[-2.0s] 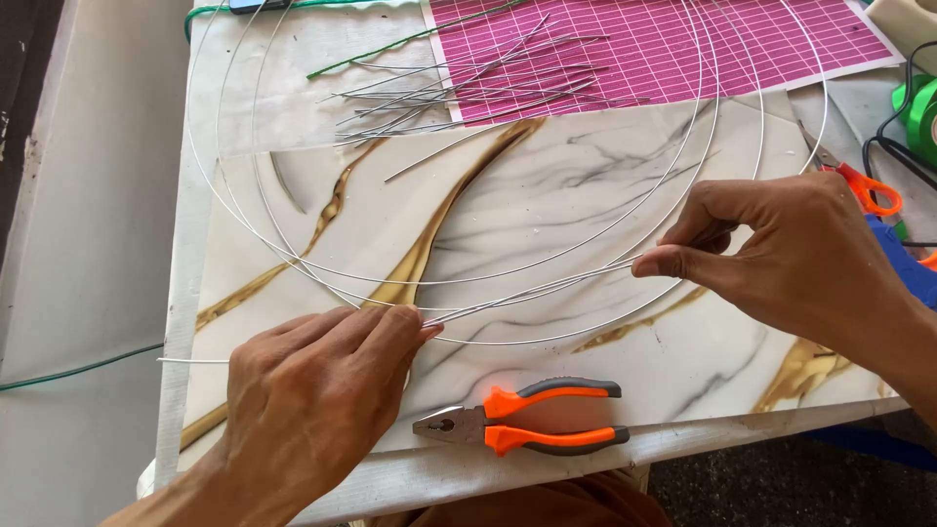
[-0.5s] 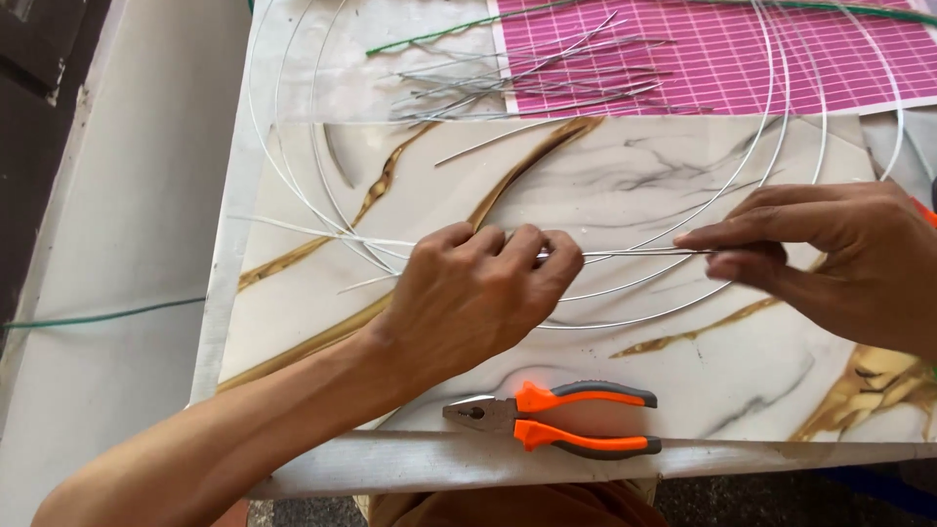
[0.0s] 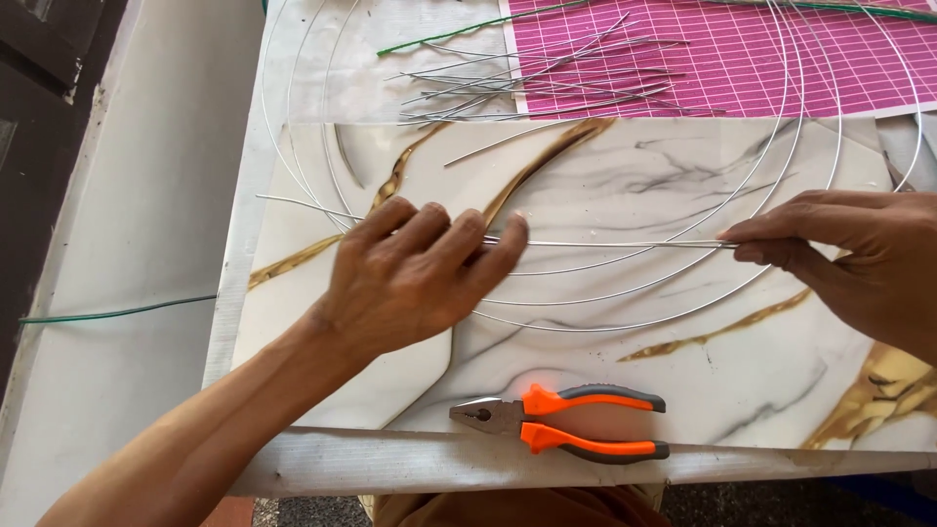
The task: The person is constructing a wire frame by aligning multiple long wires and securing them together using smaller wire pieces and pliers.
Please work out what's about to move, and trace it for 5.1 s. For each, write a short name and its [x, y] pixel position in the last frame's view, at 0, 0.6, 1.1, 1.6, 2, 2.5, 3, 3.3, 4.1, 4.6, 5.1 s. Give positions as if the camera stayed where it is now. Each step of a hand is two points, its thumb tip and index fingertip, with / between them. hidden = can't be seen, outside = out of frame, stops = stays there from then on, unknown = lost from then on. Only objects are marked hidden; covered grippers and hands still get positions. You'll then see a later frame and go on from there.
large coil of silver wire: [564, 139] [569, 135] [571, 135] [570, 137] [578, 137] [586, 137] [583, 138] [579, 139] [573, 139] [579, 141] [571, 144]
straight length of silver wire: [505, 242] [543, 250] [569, 239] [579, 208] [602, 239] [641, 250] [686, 236] [663, 228] [664, 211] [676, 235] [666, 220]
left hand: [490, 216]/[514, 225] [454, 216]/[477, 220] [467, 223]/[452, 241] [417, 199]/[423, 193] [442, 206]/[446, 233] [465, 230]/[453, 276] [407, 248]/[454, 259] [373, 257]/[439, 259] [375, 254]/[430, 271] [385, 229]/[427, 259] [420, 220]/[419, 253]
right hand: [742, 244]/[724, 230] [689, 324]/[689, 250] [651, 270]/[651, 240] [700, 242]/[636, 200] [656, 252]/[622, 245] [571, 254]/[542, 243] [555, 246]/[550, 245] [578, 237]/[613, 241] [653, 205]/[694, 197] [684, 217]/[666, 228] [759, 193]/[695, 199]

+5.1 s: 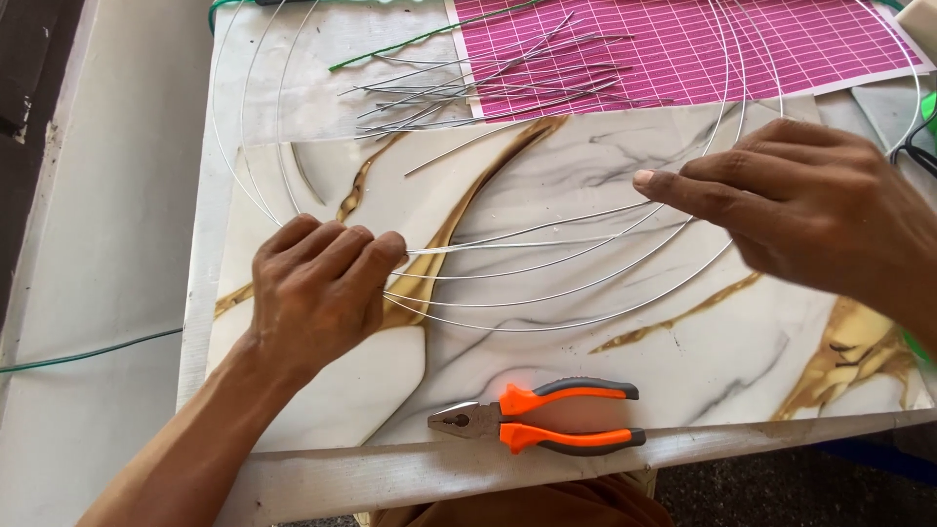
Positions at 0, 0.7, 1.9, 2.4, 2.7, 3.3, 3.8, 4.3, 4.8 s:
straight length of silver wire: [622, 209] [614, 231] [572, 233] [565, 232] [565, 233] [568, 244] [553, 237] [503, 212] [480, 214]
left hand: [383, 231]/[386, 264] [421, 236]/[411, 223] [386, 221]/[357, 205] [393, 227]/[355, 206] [392, 223]/[365, 218] [396, 227]/[366, 222] [490, 249]/[477, 228] [342, 218]/[420, 223] [587, 201]/[566, 199]
right hand: [709, 176]/[649, 187] [595, 234]/[552, 216] [601, 228]/[545, 212] [609, 228]/[548, 210] [660, 218]/[533, 227] [623, 228]/[529, 235] [621, 215]/[516, 232] [649, 192]/[599, 185] [609, 203]/[579, 195]

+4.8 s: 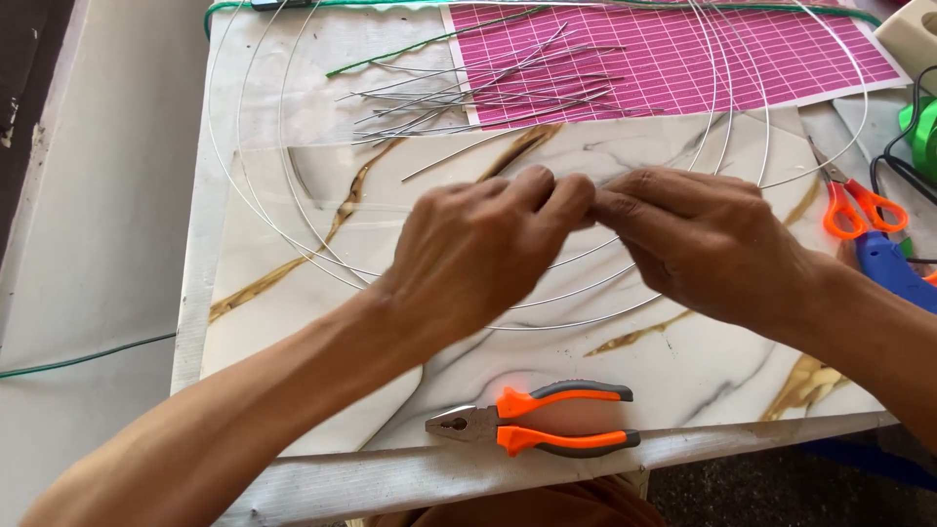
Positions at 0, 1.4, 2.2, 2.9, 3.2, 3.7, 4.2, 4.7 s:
orange-handled pliers: [517, 422] [691, 300] [670, 273] [678, 273] [698, 272] [605, 406] [589, 390] [589, 390]
large coil of silver wire: [515, 149] [497, 147] [502, 142] [508, 141] [500, 137] stops
straight length of silver wire: [476, 217] [432, 216] [447, 242] [451, 252] [466, 248] [466, 76] [547, 17] hidden
left hand: [581, 204]/[560, 202] [537, 188]/[524, 217] [540, 214]/[543, 246] [520, 221]/[549, 254] [587, 245]/[565, 254] [526, 39]/[524, 51] [570, 9]/[594, 0] unknown
right hand: [602, 206]/[573, 199] [672, 378]/[635, 314] [645, 335]/[617, 301] [637, 305]/[639, 319] [679, 311]/[658, 326] [610, 442]/[606, 367] [671, 332]/[646, 286] [770, 224]/[741, 227]

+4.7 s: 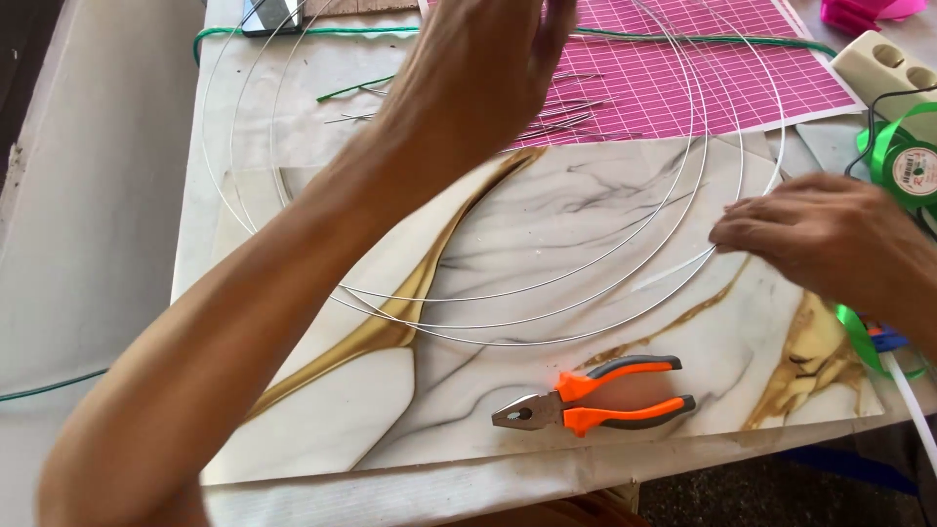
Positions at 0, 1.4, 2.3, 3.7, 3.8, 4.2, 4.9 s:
straight length of silver wire: hidden [176, 364] [168, 398] [501, 299] [590, 319] [602, 255] [588, 249]
right hand: [742, 241]/[716, 243] [668, 238]/[745, 242] [679, 250]/[700, 251] [482, 262]/[492, 293] [486, 270]/[486, 290] [535, 235]/[516, 240] [573, 253]/[581, 246]

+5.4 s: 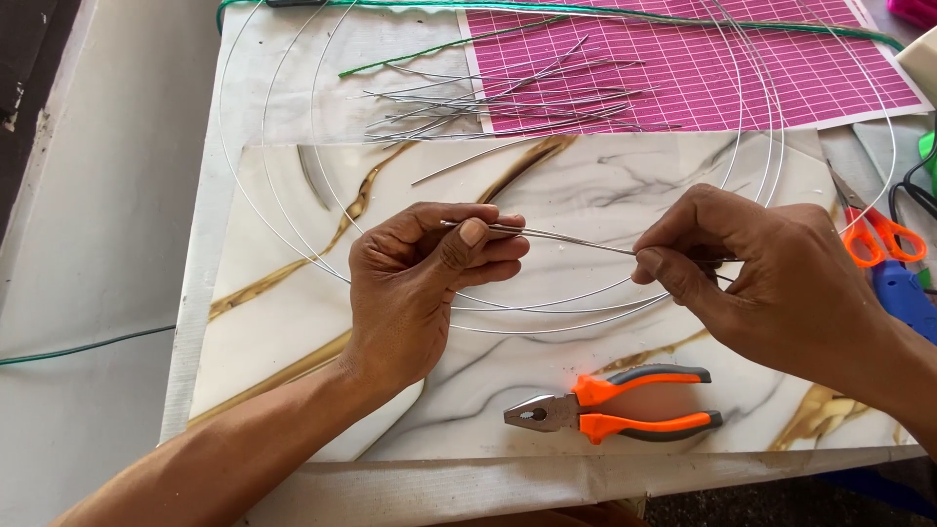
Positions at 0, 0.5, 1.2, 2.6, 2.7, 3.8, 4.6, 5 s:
orange-handled pliers: [596, 408] [596, 408] [596, 408] [596, 408] [596, 408] [629, 404] [694, 325] [670, 331]
straight length of silver wire: [659, 256] [646, 250] [636, 203] [526, 273] [527, 275] [436, 274] [441, 277] [447, 284]
left hand: [477, 224]/[493, 216] [443, 214]/[463, 214] [400, 187]/[421, 189] [525, 255]/[542, 266] [532, 263]/[547, 269] [462, 263]/[522, 271] [451, 259]/[520, 273] [477, 249]/[524, 281]
right hand: [646, 260]/[652, 256] [665, 258]/[656, 249] [775, 194]/[699, 185] [706, 244]/[622, 259] [711, 246]/[625, 262] [662, 459]/[639, 384] [649, 392]/[612, 344] [655, 411]/[602, 323]

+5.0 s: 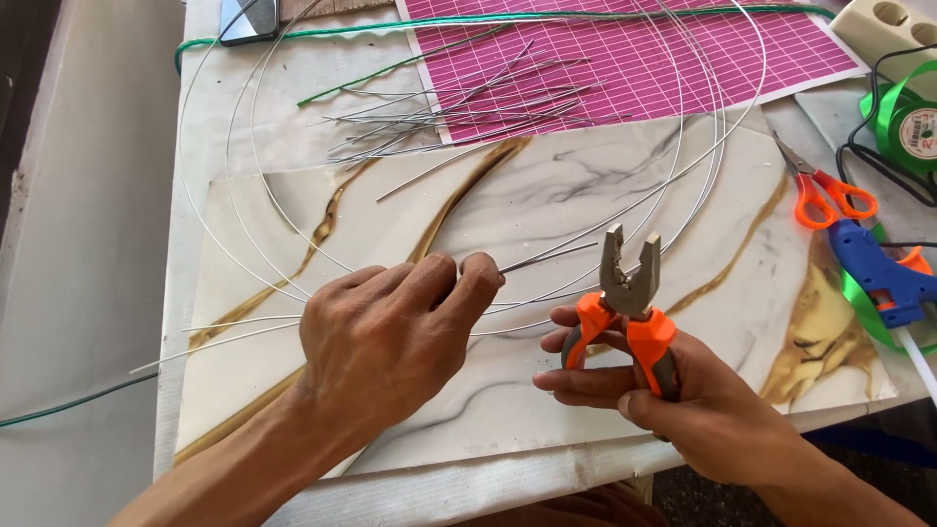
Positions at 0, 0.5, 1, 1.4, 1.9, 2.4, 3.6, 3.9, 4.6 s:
orange-handled pliers: [625, 319] [614, 304] [615, 303] [616, 301] [614, 305] [614, 308] [631, 323] [651, 335] [565, 402]
straight length of silver wire: [395, 300] [396, 314] [394, 320] [394, 325] [390, 332] [385, 342] [396, 350] [406, 349] [362, 221]
left hand: [420, 263]/[471, 288] [435, 280]/[488, 293] [461, 287]/[496, 299] [475, 281]/[502, 297] [498, 289]/[501, 306] [488, 300]/[502, 315] [537, 326]/[517, 325] [489, 322]/[520, 330] [396, 205]/[399, 199]
right hand: [621, 399]/[562, 319] [599, 362]/[563, 292] [586, 339]/[565, 315] [593, 331]/[557, 304] [593, 332]/[560, 308] [587, 335]/[560, 321] [584, 348]/[573, 345] [603, 352]/[617, 372] [556, 438]/[553, 354]

